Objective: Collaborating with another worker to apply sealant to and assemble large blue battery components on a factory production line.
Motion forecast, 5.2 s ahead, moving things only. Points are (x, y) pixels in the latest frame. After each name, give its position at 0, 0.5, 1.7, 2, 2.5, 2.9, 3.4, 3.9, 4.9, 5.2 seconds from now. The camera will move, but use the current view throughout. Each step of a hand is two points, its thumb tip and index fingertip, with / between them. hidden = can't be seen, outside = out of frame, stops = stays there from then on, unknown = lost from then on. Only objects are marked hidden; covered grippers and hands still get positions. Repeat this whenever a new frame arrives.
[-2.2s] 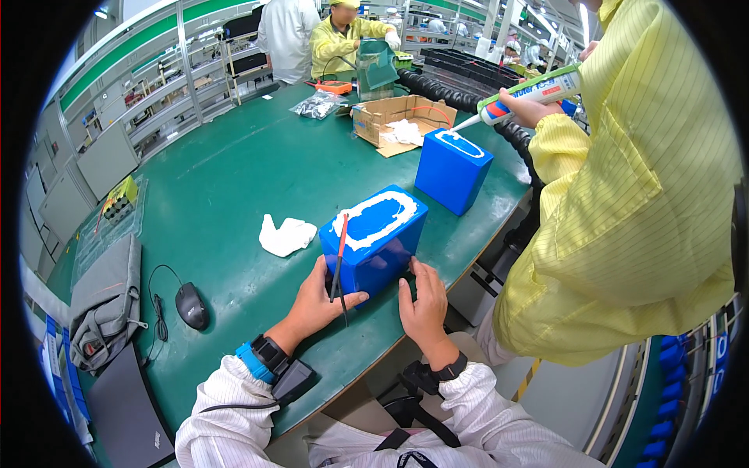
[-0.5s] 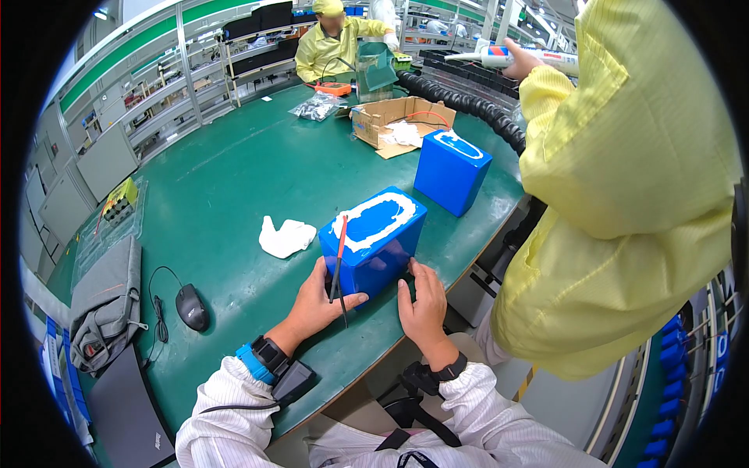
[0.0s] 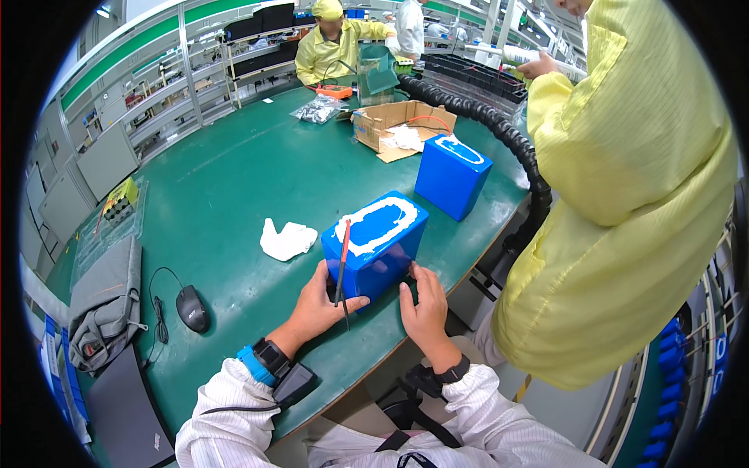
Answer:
blue battery pack with white sealant ring and wires: (374, 246) (380, 247) (339, 255) (329, 261) (325, 261) (334, 257) (327, 255) (338, 253) (348, 261) (356, 269)
left hand: (367, 300)/(343, 263) (373, 306)/(347, 263) (319, 282)/(290, 246) (340, 318)/(304, 258) (346, 314)/(290, 265) (320, 305)/(292, 247) (313, 296)/(286, 244) (325, 296)/(296, 248) (357, 321)/(301, 268) (361, 354)/(310, 292)
right hand: (404, 285)/(414, 263) (463, 234)/(462, 217) (387, 288)/(397, 256) (339, 346)/(365, 292) (382, 306)/(388, 275) (375, 294)/(383, 256) (378, 303)/(381, 264) (390, 296)/(394, 265) (402, 368)/(375, 386) (352, 343)/(389, 273)

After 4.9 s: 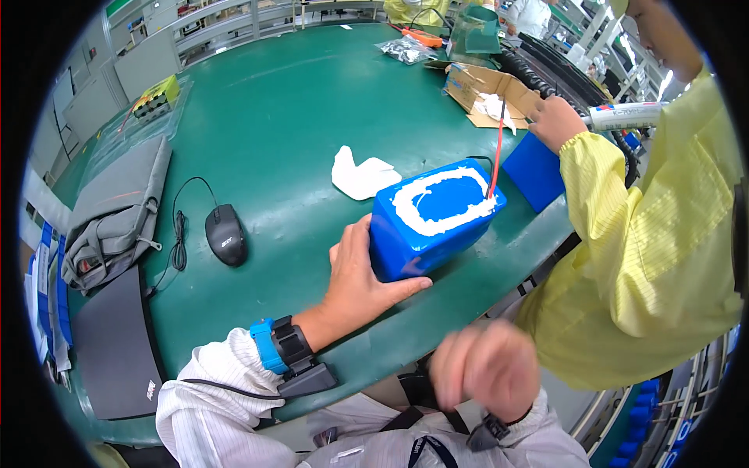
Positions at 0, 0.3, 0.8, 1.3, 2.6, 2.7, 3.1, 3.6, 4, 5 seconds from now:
blue battery pack with white sealant ring and wires: (434, 220) (446, 232) (454, 192) (449, 184) (424, 209) stops
left hand: (425, 288)/(376, 214) (421, 326)/(387, 244) (390, 261)/(383, 215) (422, 215)/(401, 169) (400, 279)/(377, 222) (401, 279)/(378, 222) (398, 282)/(373, 229) (393, 280)/(369, 223) (396, 280)/(372, 225) (398, 278)/(374, 225)
right hand: (495, 361)/(458, 375) (420, 314)/(480, 247) (484, 241)/(504, 210) (465, 223)/(494, 194) (451, 253)/(467, 222) stops

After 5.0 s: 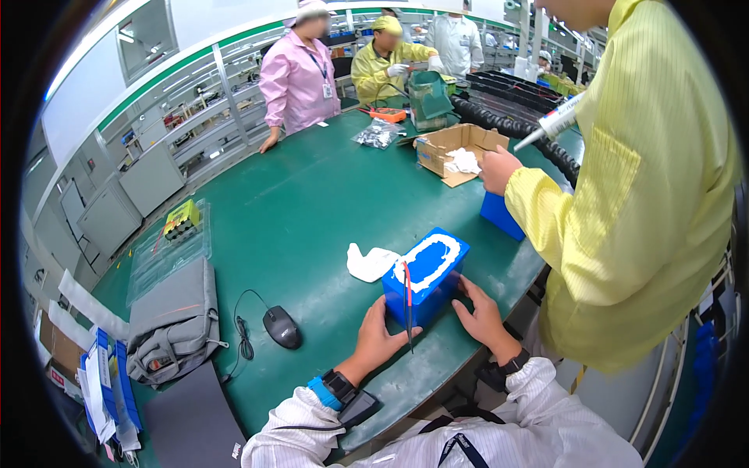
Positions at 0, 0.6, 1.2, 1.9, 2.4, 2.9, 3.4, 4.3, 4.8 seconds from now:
blue battery pack with white sealant ring and wires: (424, 276) (421, 278) (416, 278) (403, 281) (394, 287) (394, 287) (397, 287) (401, 287) (403, 287)
left hand: (419, 330)/(392, 296) (417, 333)/(386, 295) (414, 331)/(386, 297) (398, 334)/(373, 294) (395, 335)/(367, 302) stops

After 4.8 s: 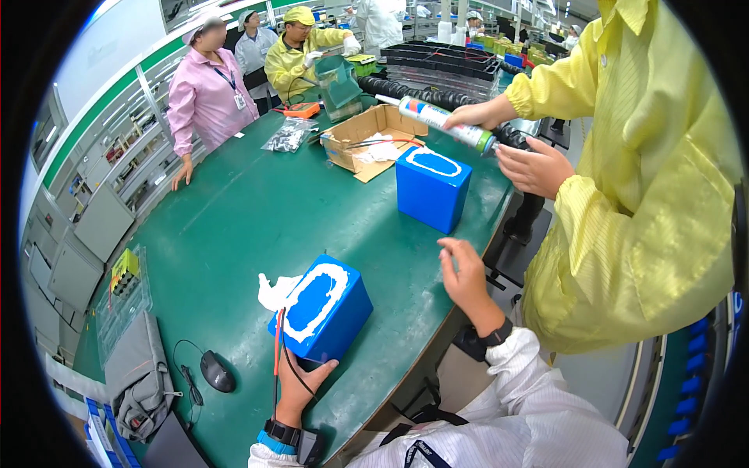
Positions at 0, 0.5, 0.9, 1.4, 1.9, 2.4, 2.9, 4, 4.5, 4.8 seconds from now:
right hand: (444, 252)/(442, 243) (422, 282)/(420, 274) (418, 288)/(417, 283) (417, 289)/(417, 286) (415, 290)/(416, 288) (414, 290)/(414, 288) (414, 290)/(413, 287) (401, 266)/(410, 236) (398, 298)/(398, 288) (400, 298)/(401, 289)

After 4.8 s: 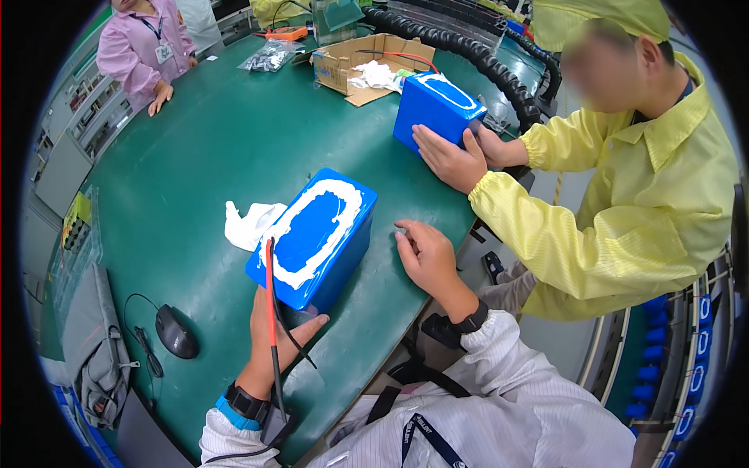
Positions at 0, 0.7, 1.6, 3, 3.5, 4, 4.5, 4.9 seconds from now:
right hand: (398, 236)/(399, 226) (440, 135)/(463, 114) (395, 235)/(396, 234) stops

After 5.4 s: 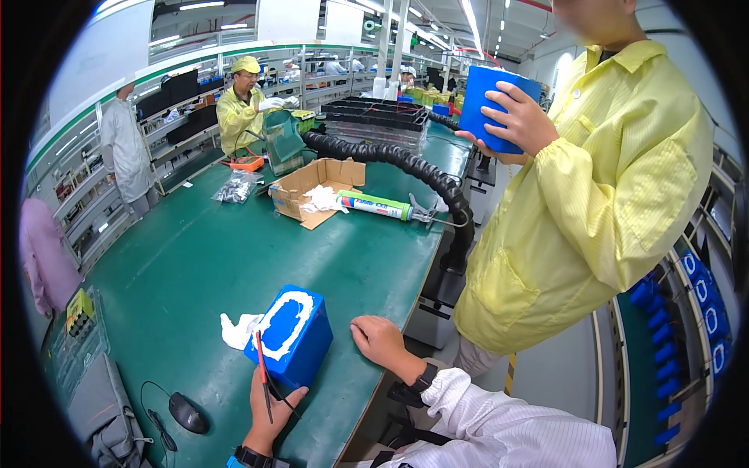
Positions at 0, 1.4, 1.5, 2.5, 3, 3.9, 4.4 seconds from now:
blue battery pack with white sealant ring and wires: (289, 338) (289, 338) (288, 338) (254, 347) (267, 347) (288, 338) (287, 340)
left hand: (304, 390)/(269, 361) (287, 381)/(253, 349) (284, 379)/(254, 347) (297, 387)/(248, 363) (323, 402)/(262, 366) (294, 363)/(259, 336) (291, 366)/(253, 340)
right hand: (352, 327)/(354, 327) (328, 366)/(332, 327) (328, 370)/(333, 330) (306, 417)/(298, 360) (314, 398)/(311, 348) (324, 359)/(334, 318) (321, 360)/(327, 325)

